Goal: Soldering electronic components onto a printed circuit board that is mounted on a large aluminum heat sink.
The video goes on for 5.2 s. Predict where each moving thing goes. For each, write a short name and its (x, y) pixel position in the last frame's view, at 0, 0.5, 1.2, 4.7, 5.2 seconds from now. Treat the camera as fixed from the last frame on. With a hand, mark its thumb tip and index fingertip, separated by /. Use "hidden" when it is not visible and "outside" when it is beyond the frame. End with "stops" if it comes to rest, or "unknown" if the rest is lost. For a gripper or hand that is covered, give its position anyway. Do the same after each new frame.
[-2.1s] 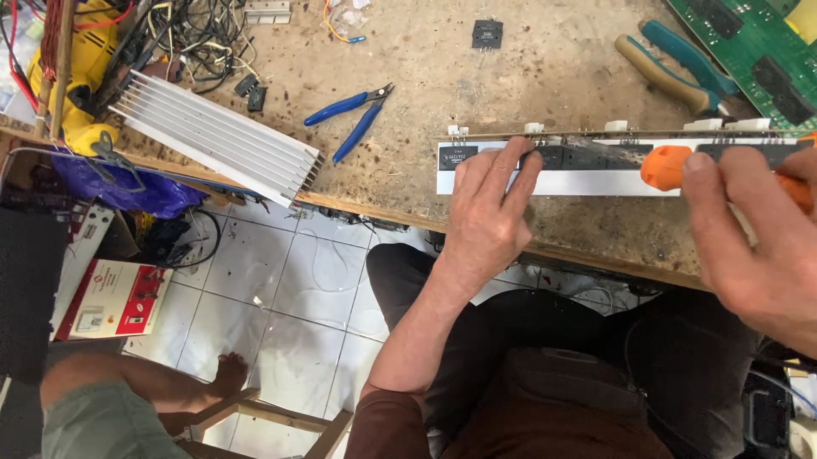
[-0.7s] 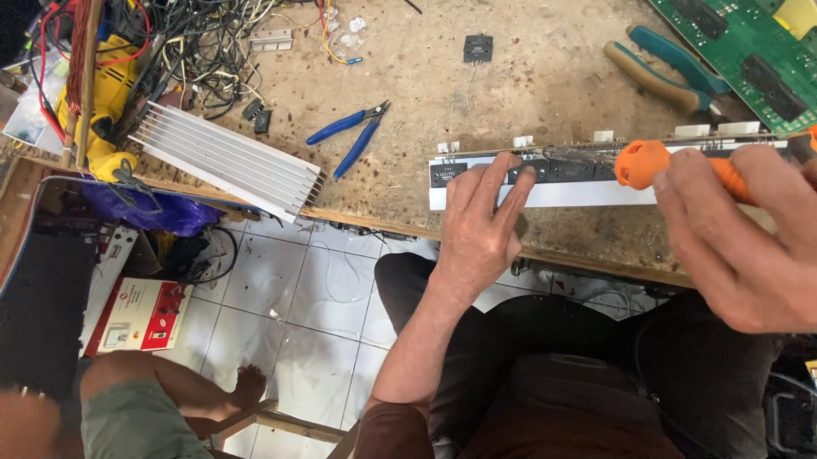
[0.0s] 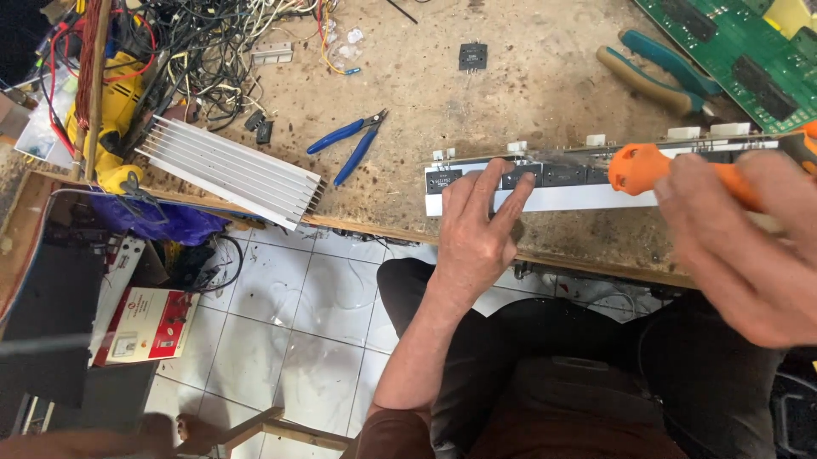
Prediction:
orange-handled soldering iron: (637, 168) (722, 137) (642, 155) (730, 104) (734, 125)
long green circuit board on aluminum heat sink: (603, 177) (604, 178) (584, 171) (593, 182) (594, 188)
left hand: (484, 211)/(524, 174) (485, 207)/(517, 180) (482, 198)/(510, 171) (473, 208)/(515, 181) (494, 222)/(486, 202)
right hand: (685, 227)/(670, 176) (733, 160)/(703, 134) (700, 162)/(666, 146) (699, 136)/(715, 121) unknown

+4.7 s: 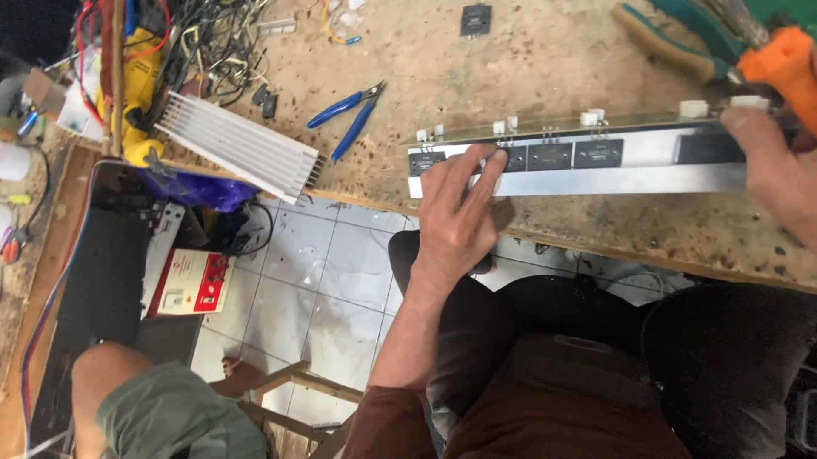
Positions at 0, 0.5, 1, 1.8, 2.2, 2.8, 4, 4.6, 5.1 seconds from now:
orange-handled soldering iron: (776, 64) (779, 89) (781, 113) (729, 136) (704, 201) (698, 200) (698, 192) (699, 191) (738, 195)
left hand: (461, 186)/(501, 158) (484, 201)/(469, 180) (527, 209)/(526, 174) (503, 196)/(534, 177) (504, 190)/(532, 172) (508, 190)/(534, 175) (514, 193)/(536, 178) (523, 197)/(539, 177) (522, 195)/(536, 177)

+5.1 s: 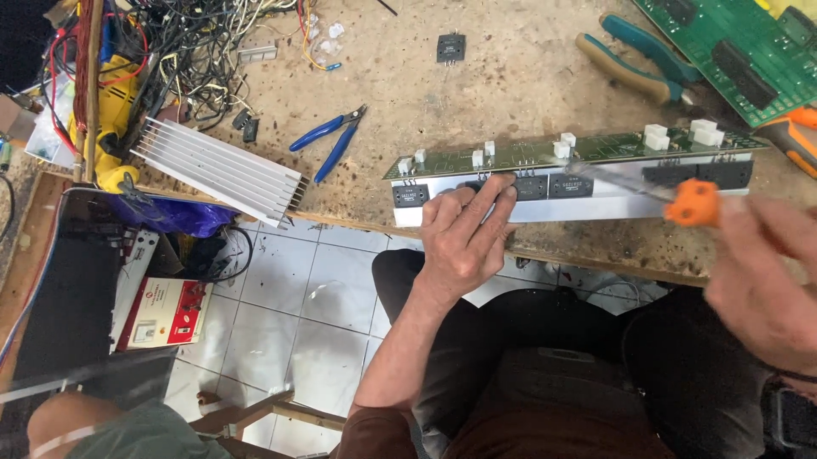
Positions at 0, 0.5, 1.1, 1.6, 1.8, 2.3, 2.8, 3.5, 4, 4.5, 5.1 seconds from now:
orange-handled soldering iron: (694, 204) (758, 170) (714, 169) (718, 182) (716, 187) (714, 192) (715, 178) (711, 180) (704, 180) (765, 208) (753, 177)
left hand: (501, 210)/(513, 192) (509, 202)/(511, 182) (508, 219)/(493, 192) (500, 222)/(469, 202) (502, 228)/(490, 211) (498, 219)/(506, 217) (504, 222)/(526, 212) (541, 208)/(561, 194) (531, 208)/(589, 177) (546, 199)/(595, 178) (532, 200)/(583, 160)
right hand: (717, 226)/(729, 263) (761, 198)/(780, 176) (716, 199)/(740, 170) (716, 214)/(748, 182) (716, 216)/(743, 187) (718, 212)/(742, 194) (715, 199)/(742, 183) (713, 201)/(740, 181) (714, 200)/(734, 178) (793, 233)/(800, 186) (788, 204)/(777, 163)

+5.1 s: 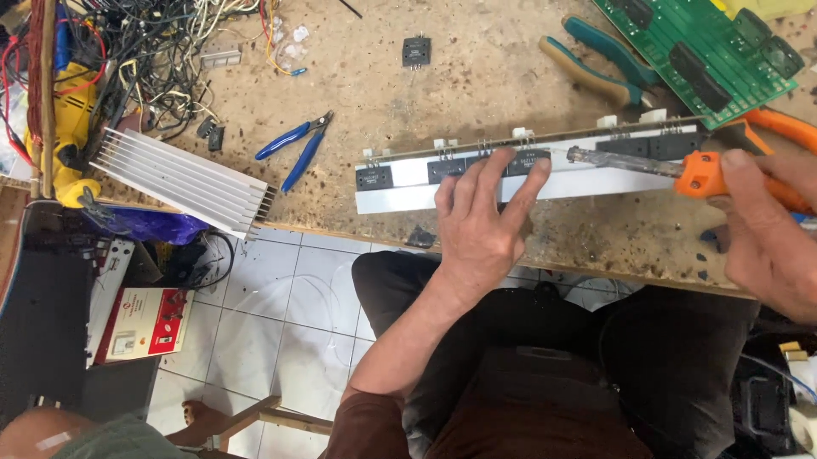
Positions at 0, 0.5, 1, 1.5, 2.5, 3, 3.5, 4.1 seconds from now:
orange-handled soldering iron: (702, 175) (678, 173) (676, 175) (677, 175) (677, 181) (682, 191) (706, 187) (712, 187)
long green circuit board on aluminum heat sink: (529, 167) (525, 175) (529, 176) (530, 177) stops
left hand: (494, 202)/(540, 162) (492, 204)/(538, 174) (492, 208)/(542, 175) (494, 213)/(543, 170) (485, 221)/(544, 182) (487, 216)/(530, 188) (495, 213)/(480, 193) (487, 213)/(519, 197)
right hand: (736, 199)/(721, 162) (710, 189)/(701, 156) (708, 191)/(701, 161) (709, 197)/(700, 164) (708, 204)/(706, 173) (717, 215)/(719, 186) (716, 214)/(736, 174) (724, 206)/(740, 179)

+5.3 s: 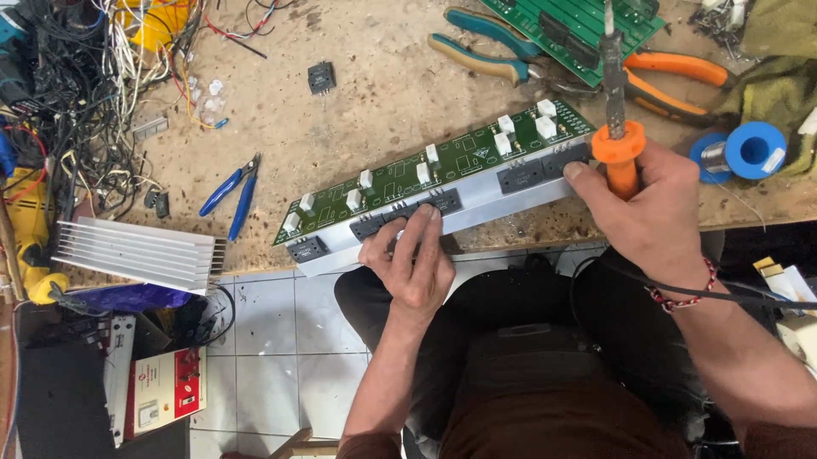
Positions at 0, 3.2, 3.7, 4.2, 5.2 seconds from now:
orange-handled soldering iron: (618, 144) hidden hidden (585, 75) (391, 227)
long green circuit board on aluminum heat sink: (440, 189) (401, 199) (382, 213) (391, 213) (385, 219)
left hand: (416, 229)/(437, 216) (324, 268)/(258, 250) (336, 274)/(285, 277) (333, 262)/(293, 267) (329, 265)/(289, 272)

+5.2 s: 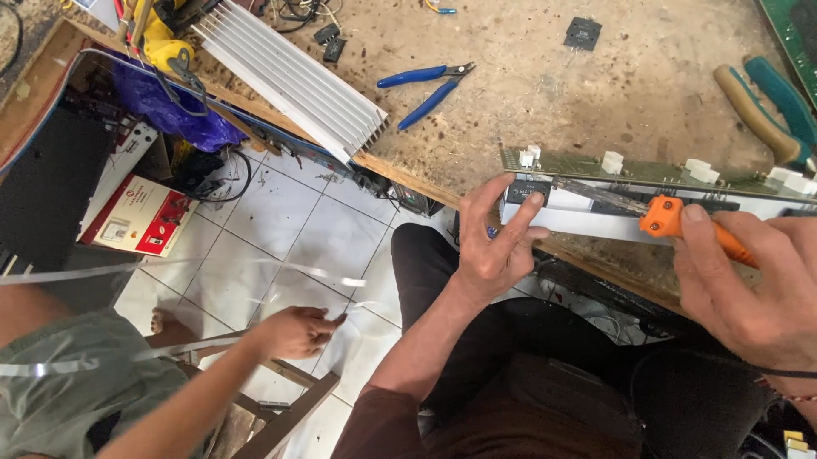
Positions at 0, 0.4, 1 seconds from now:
right hand: (683, 236)/(685, 210) (688, 249)/(683, 222) (679, 253)/(681, 234)

